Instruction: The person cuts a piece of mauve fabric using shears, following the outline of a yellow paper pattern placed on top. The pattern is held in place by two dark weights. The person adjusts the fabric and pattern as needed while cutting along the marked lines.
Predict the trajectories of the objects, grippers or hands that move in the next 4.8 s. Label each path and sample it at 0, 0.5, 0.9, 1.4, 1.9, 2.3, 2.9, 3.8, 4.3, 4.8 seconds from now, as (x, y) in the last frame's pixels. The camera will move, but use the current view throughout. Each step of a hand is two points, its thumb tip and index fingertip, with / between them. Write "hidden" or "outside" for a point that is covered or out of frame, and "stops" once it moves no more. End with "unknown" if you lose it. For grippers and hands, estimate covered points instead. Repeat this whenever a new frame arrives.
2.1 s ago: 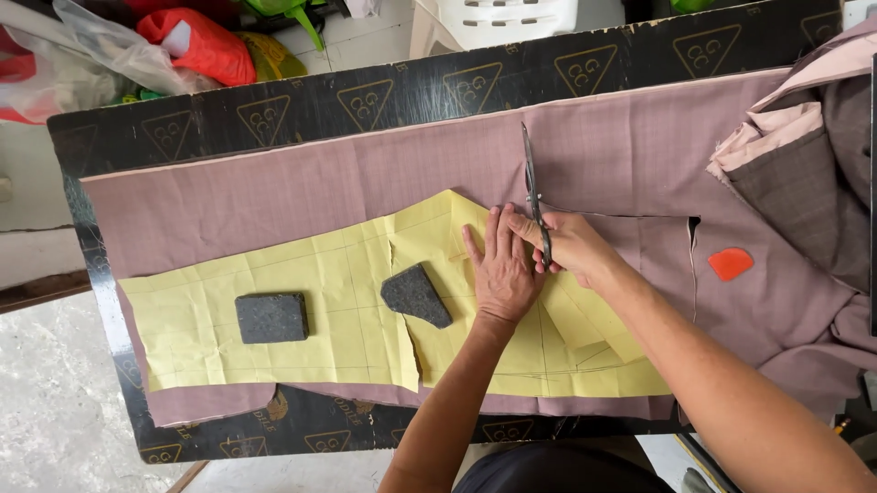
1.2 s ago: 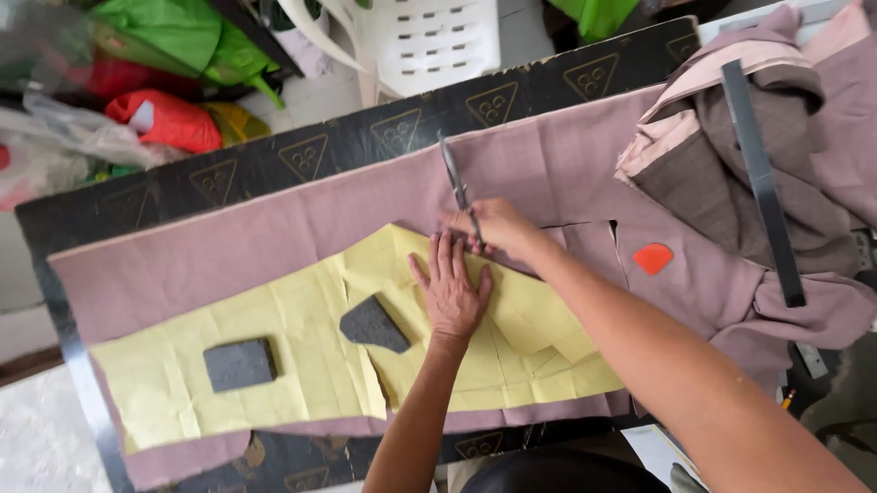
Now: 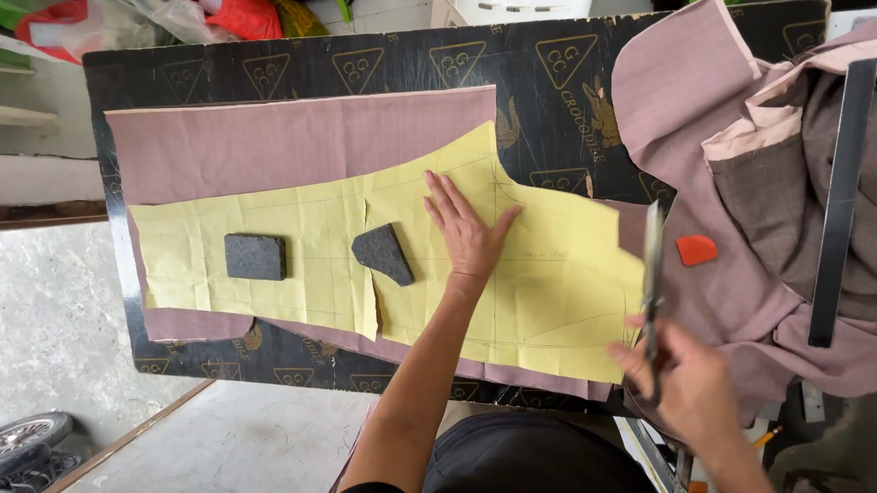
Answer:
metal tailor's shears: (651, 304) (595, 311) (609, 321) (679, 387) (792, 326) (709, 386) (641, 321) (721, 339) stops
large crumpled mauve fabric: (747, 267) (747, 267) (747, 267) (747, 267) (776, 302) (755, 249) stops
left hand: (521, 207)/(442, 177) (513, 187)/(499, 148) (513, 182)/(506, 135) (544, 223)/(535, 178) (585, 427)/(596, 404) (598, 432)/(603, 407) (590, 424)/(595, 399) (473, 319)/(485, 312) (374, 325)/(372, 314) (382, 326)/(378, 312)
right hand: (613, 362)/(624, 328) (569, 339)/(581, 339) (578, 347)/(589, 346) (647, 403)/(660, 421) (763, 350)/(796, 362) (689, 417)/(704, 409) (630, 367)/(657, 364) (585, 335)/(598, 318) (519, 352)/(523, 326) (504, 304)/(510, 277)

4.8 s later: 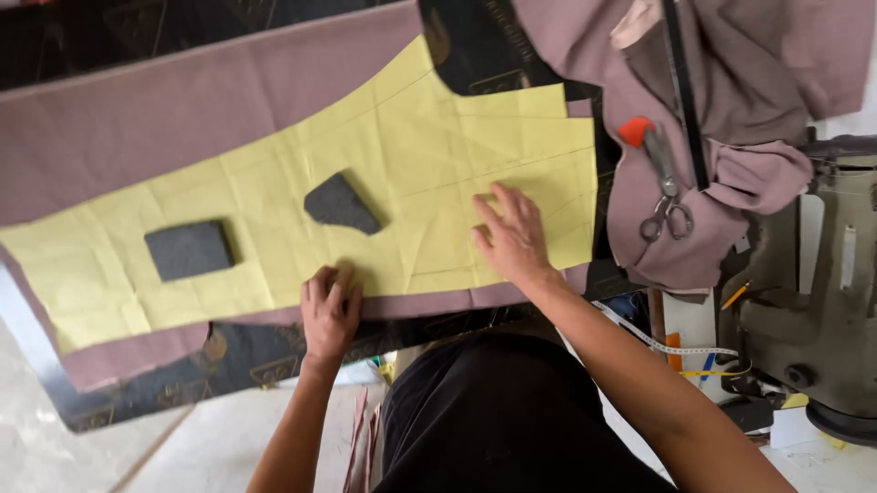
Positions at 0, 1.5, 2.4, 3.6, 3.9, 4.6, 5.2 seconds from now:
metal tailor's shears: (667, 188) (667, 188) (664, 185) (521, 21) (474, 7) (466, 6) (452, 13)
left hand: (358, 285)/(350, 271) (431, 140)/(413, 118) (447, 101)/(434, 78) (441, 99)/(426, 59) (425, 88)/(419, 56) (414, 84)/(421, 65) (419, 88)/(423, 66)
right hand: (474, 227)/(473, 198) (551, 219)/(559, 187) (653, 230)/(675, 206) (545, 41)/(542, 33) (498, 15)/(489, 14) (492, 7)/(471, 9) (478, 26)/(455, 10)

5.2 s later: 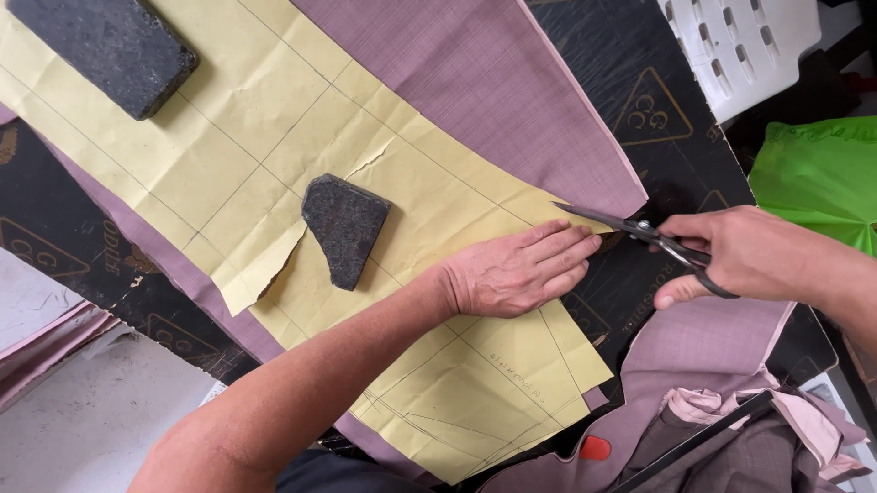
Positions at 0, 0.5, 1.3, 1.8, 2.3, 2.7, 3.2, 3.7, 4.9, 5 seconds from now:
metal tailor's shears: (644, 233) (635, 231) (588, 216) (564, 203) (547, 195) (543, 190) (508, 172) (474, 150) (361, 78) (344, 62)
left hand: (558, 277)/(584, 265) (497, 250)/(504, 224) (470, 233)/(476, 198) (468, 236)/(475, 191) (327, 115)/(309, 77) (339, 120)/(303, 38) (335, 119)/(302, 34) (330, 115)/(298, 41) (303, 101)/(266, 14) (302, 100)/(266, 16)
right hand: (657, 307)/(652, 245) (649, 301)/(655, 260) (585, 293)/(588, 234) (554, 282)/(572, 207) (537, 272)/(563, 196) (539, 261)/(567, 200) (501, 242)/(529, 234) (461, 220)/(485, 206) (329, 156)/(367, 137) (312, 146)/(359, 120)

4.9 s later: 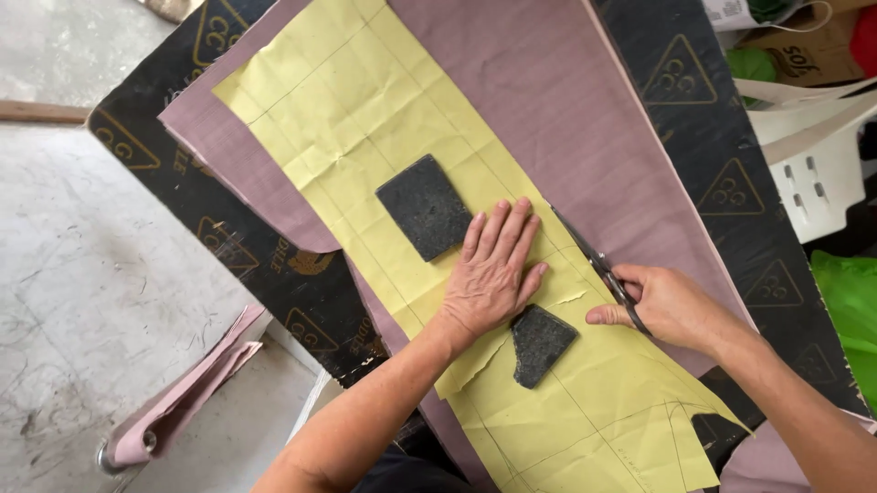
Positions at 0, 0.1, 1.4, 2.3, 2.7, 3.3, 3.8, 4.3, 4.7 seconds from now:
metal tailor's shears: (602, 264) (593, 254) (566, 226) (529, 176) (510, 155) (485, 125) (472, 105) (462, 93) (456, 96)
left hand: (546, 266)/(536, 212) (547, 266)/(536, 214) (442, 113)/(399, 23) (441, 113)/(399, 23) (438, 112)/(395, 24) (407, 85)/(386, 21) (380, 63)/(376, 16) stops
right hand: (582, 317)/(589, 296) (574, 310)/(584, 283) (549, 279)/(559, 270) (513, 230)/(526, 224) (491, 213)/(507, 200) (455, 189)/(495, 177) (446, 172)/(483, 162) (438, 159)/(475, 148) (437, 155)/(472, 160)

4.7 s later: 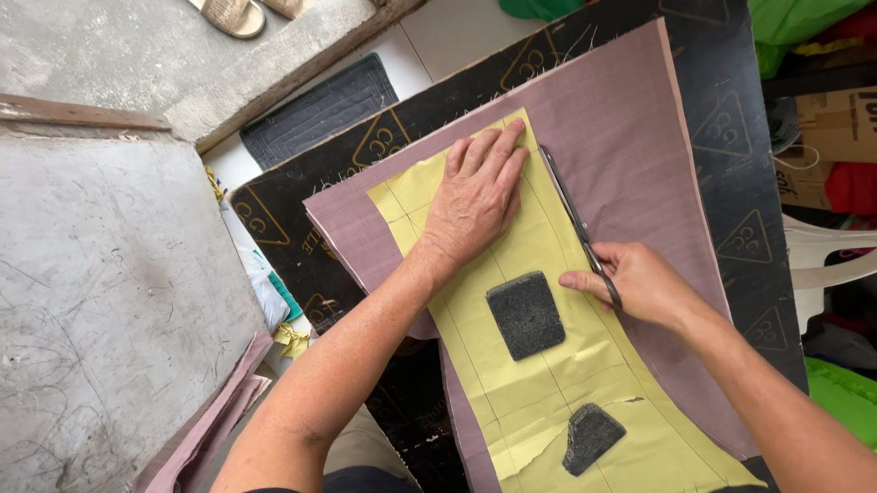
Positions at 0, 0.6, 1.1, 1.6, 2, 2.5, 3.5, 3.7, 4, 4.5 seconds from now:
metal tailor's shears: (582, 233) (557, 197) (551, 181) (558, 179) (637, 380) outside outside outside outside outside
tapered mauve fabric strip: (637, 205) (637, 205) (637, 205) (637, 205) (637, 205) (652, 279) (704, 214) (685, 186) (665, 195) (665, 195)
left hand: (514, 183)/(522, 152) (514, 178)/(513, 164) (514, 177)/(513, 166) (517, 188)/(505, 183) (569, 172)/(549, 118) (702, 209)/(681, 177) (726, 256)/(719, 239) (656, 264)/(682, 230) (651, 344)/(681, 321) (505, 443)/(515, 412)
right hand: (558, 280)/(585, 288) (515, 238)/(561, 254) (505, 224)/(555, 237) (514, 217)/(545, 216) (601, 419)/(613, 406) outside outside outside outside outside

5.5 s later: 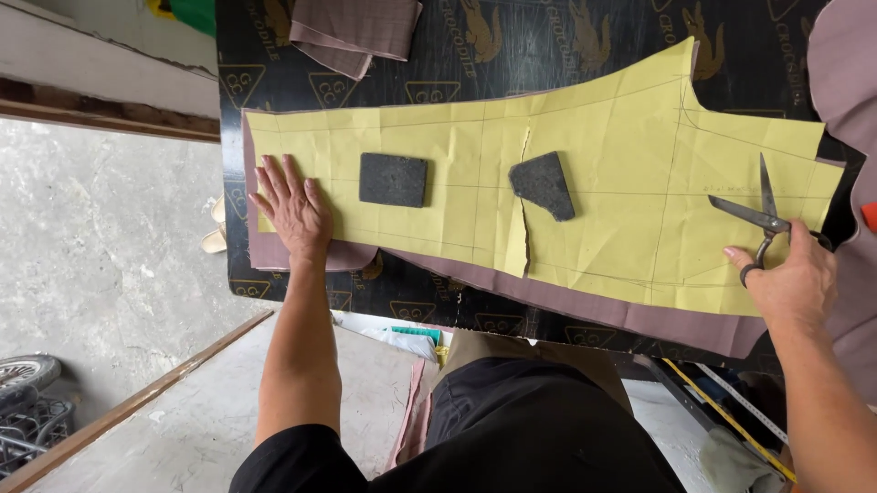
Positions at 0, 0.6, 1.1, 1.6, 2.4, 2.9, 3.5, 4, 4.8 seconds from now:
metal tailor's shears: (770, 223) (770, 198) (756, 148) (633, 100) outside outside (866, 284) stops
yellow paper pattern: (562, 192) (562, 192) (562, 192) (562, 192) (562, 192) (562, 192) (562, 192) (534, 200) (530, 189)
left hand: (309, 179)/(282, 154) (302, 160)/(274, 136) (316, 150)/(283, 127) (449, 132)/(458, 102) (427, 227)/(416, 198) (354, 293)/(329, 278) (442, 203)/(440, 174) (459, 205)/(458, 173) (460, 195)/(465, 166)
right hand: (729, 248)/(797, 222) (733, 229)/(792, 198) (725, 170)/(775, 149) (621, 139)/(657, 84) (796, 276)/(826, 285) (753, 284)/(785, 258) (587, 227)/(621, 186) (752, 290)/(790, 283) (815, 219)/(810, 218)

